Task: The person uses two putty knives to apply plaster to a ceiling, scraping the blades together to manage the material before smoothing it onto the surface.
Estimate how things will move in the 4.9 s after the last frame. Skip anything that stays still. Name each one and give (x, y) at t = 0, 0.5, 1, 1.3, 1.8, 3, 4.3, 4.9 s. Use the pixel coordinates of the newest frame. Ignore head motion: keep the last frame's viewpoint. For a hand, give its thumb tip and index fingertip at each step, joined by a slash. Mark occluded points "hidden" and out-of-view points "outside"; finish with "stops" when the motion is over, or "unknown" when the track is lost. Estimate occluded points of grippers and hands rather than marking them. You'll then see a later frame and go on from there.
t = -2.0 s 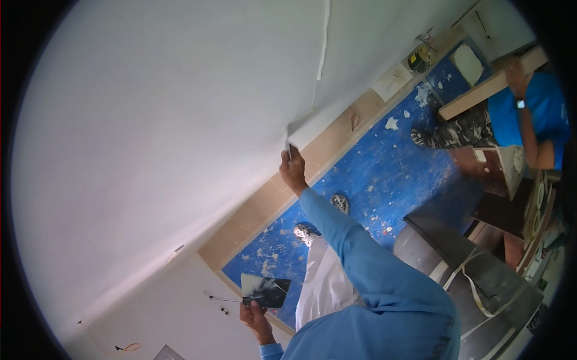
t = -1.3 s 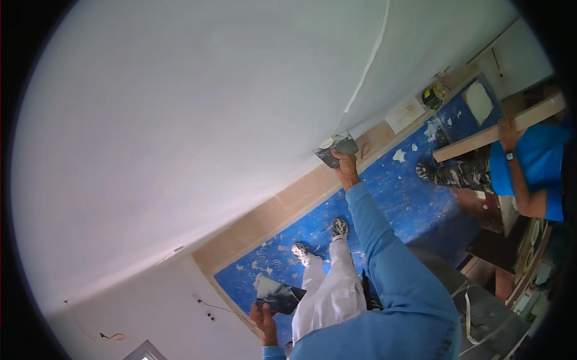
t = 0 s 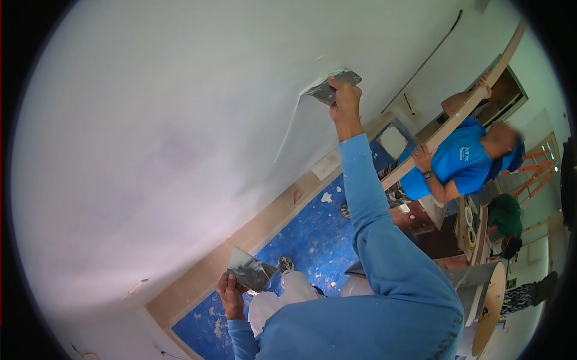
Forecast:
wide metal putty knife: (334, 86) (349, 45) (261, 180) (232, 262) (249, 238) (250, 211) (293, 146) (333, 74)
wide metal putty knife: (251, 271) (248, 273) (236, 252) (234, 270) (205, 258) (239, 297) (233, 278) (224, 271)
left hand: (231, 275)/(237, 271) (228, 277)/(233, 273) (221, 266)/(221, 261) (220, 270)/(220, 261) (199, 273)/(196, 263) (228, 306)/(229, 305) (218, 283)/(219, 279) (206, 277)/(211, 274)
right hand: (330, 78)/(333, 75) (339, 36)/(344, 40) (265, 190)/(262, 177) (255, 261)/(232, 251) (257, 232)/(252, 225) (249, 214)/(247, 212) (293, 141)/(297, 134) (331, 63)/(335, 63)

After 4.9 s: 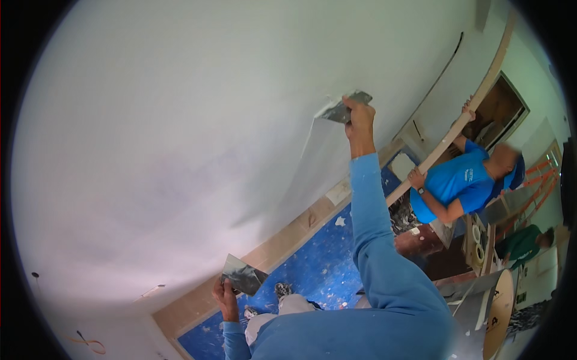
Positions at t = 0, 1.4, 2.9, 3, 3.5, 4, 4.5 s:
wide metal putty knife: (343, 107) (286, 238) (273, 226) (273, 225) (276, 223) (287, 198) (313, 146)
wide metal putty knife: (243, 275) (233, 255) (246, 303) (247, 306) (255, 306) (250, 301) (247, 290)
left hand: (227, 280)/(231, 278) (225, 268)/(223, 257) (235, 309)/(236, 307) (236, 310)/(237, 309) (243, 312)/(244, 311) (240, 305)/(241, 303) (233, 293)/(236, 291)
right hand: (342, 98)/(345, 98) (289, 237)/(284, 230) (275, 225)/(273, 225) (277, 222)/(275, 221) (277, 218)/(278, 215) (290, 192)/(293, 188) (315, 136)/(317, 136)

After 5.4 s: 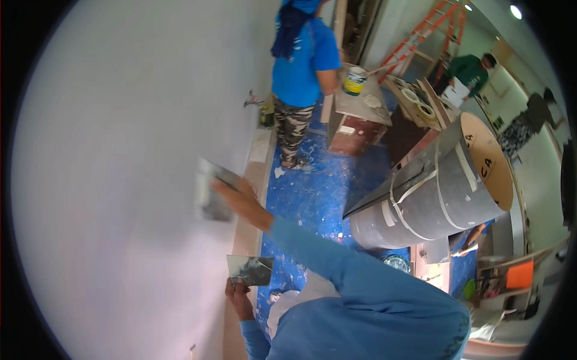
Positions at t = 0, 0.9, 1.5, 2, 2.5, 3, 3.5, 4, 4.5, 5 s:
wide metal putty knife: (219, 175) (371, 157) (394, 97) (384, 102) (379, 81) (383, 79) (401, 63) (410, 73) (410, 66) (399, 68)
wide metal putty knife: (250, 270) (376, 135) (374, 87) (373, 88) (369, 90) (361, 86) (360, 83) (361, 83) (361, 81) (361, 89)
wooden stirring stick: (380, 68) (380, 68) (380, 68) (380, 68) (381, 70) (384, 70) (397, 64) (401, 75) (397, 88) (395, 89)
left hand: (241, 277)/(243, 275) (365, 126)/(365, 125) (365, 86)/(364, 86) (367, 85)/(364, 85) (363, 89)/(362, 89) (356, 86)/(356, 86) (355, 83)/(354, 82) (356, 83)/(355, 81) (357, 83)/(356, 81) (356, 88)/(355, 87)
right hand: (218, 183)/(216, 181) (376, 167)/(376, 156) (393, 93)/(387, 92) (384, 92)/(384, 93) (372, 72)/(372, 73) (379, 66)/(378, 69) (397, 57)/(395, 59) (404, 64)/(403, 65) (400, 71)/(397, 69) (389, 65)/(387, 61)

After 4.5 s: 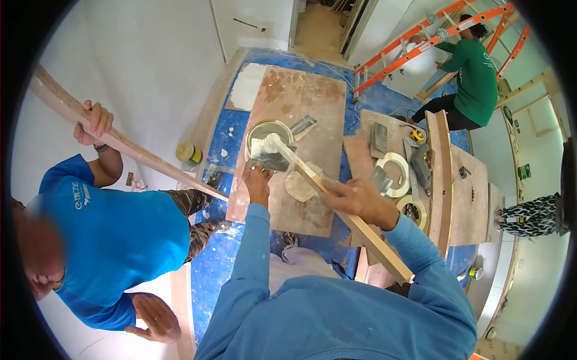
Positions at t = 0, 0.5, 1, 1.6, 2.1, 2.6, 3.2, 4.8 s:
wide metal putty knife: (379, 183) (328, 210) (324, 193) (252, 98) (280, 81) (351, 217) (336, 236) outside
wide metal putty knife: (270, 154) (270, 168) (262, 161) (267, 170) (267, 170) (257, 148) (242, 164) outside
wooden stirring stick: (335, 200) (333, 195) (326, 142) (326, 142) (326, 142) (326, 142) (326, 142) hidden
left hand: (257, 163)/(258, 156) (259, 169)/(260, 164) (248, 165)/(249, 158) (259, 182)/(258, 175) (256, 182)/(255, 175) (243, 161)/(241, 154) (232, 174)/(228, 168) outside
right hand: (336, 201)/(328, 196) (305, 185)/(300, 173) (311, 163)/(316, 162) (243, 128)/(236, 133) (244, 109)/(234, 109) (333, 162)/(326, 183) (346, 217)/(337, 217) outside

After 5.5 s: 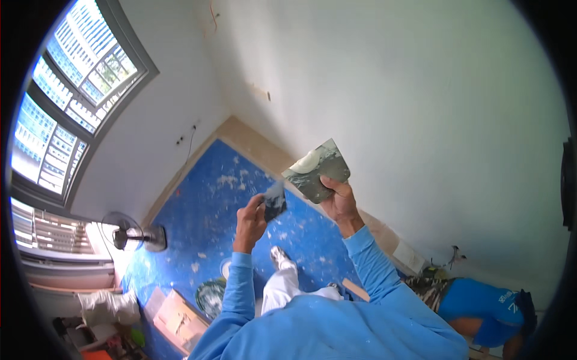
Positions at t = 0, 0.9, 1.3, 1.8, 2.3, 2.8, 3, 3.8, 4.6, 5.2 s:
wide metal putty knife: (317, 171) (345, 143) (319, 130) (345, 160) (370, 178) (355, 179) (363, 182) (390, 171) (447, 137) (457, 83)
wide metal putty knife: (274, 201) (307, 108) (303, 119) (282, 120) (268, 127) (276, 132) (272, 134) (275, 136) (278, 125) (281, 122)
left hand: (260, 209)/(265, 198) (287, 102)/(292, 99) (291, 113)/(302, 107) (273, 109)/(279, 110) (263, 114)/(269, 116) (270, 120)/(275, 122) (266, 122)/(271, 125) (267, 124)/(271, 126) (270, 113)/(275, 115) (274, 108)/(280, 111)
right hand: (323, 185)/(320, 164) (351, 148)/(348, 142) (318, 132)/(326, 126) (341, 160)/(346, 158) (367, 173)/(368, 176) (354, 179)/(356, 180) (363, 183)/(366, 184) (392, 168)/(398, 171) (455, 129)/(460, 136) (454, 72)/(461, 80)

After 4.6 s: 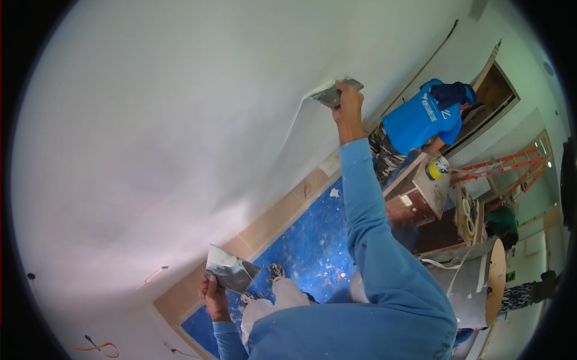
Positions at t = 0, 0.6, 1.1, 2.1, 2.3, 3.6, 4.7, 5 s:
wide metal putty knife: (334, 92) (339, 50) (264, 179) (236, 244) (212, 251) (252, 215) (285, 169) (304, 142)
wide metal putty knife: (231, 269) (232, 266) (237, 231) (202, 247) (208, 258) (236, 297) (232, 290) (231, 287)
left hand: (212, 276)/(214, 271) (209, 271)/(214, 264) (218, 240)/(220, 230) (190, 264)/(186, 247) (201, 275)/(205, 257) (224, 303)/(225, 301) (219, 299)/(222, 295) (216, 296)/(219, 291)
right hand: (338, 81)/(338, 79) (332, 42)/(335, 42) (271, 191)/(262, 175) (245, 242)/(235, 228) (239, 244)/(231, 232) (251, 214)/(249, 219) (285, 166)/(286, 162) (308, 134)/(308, 130)

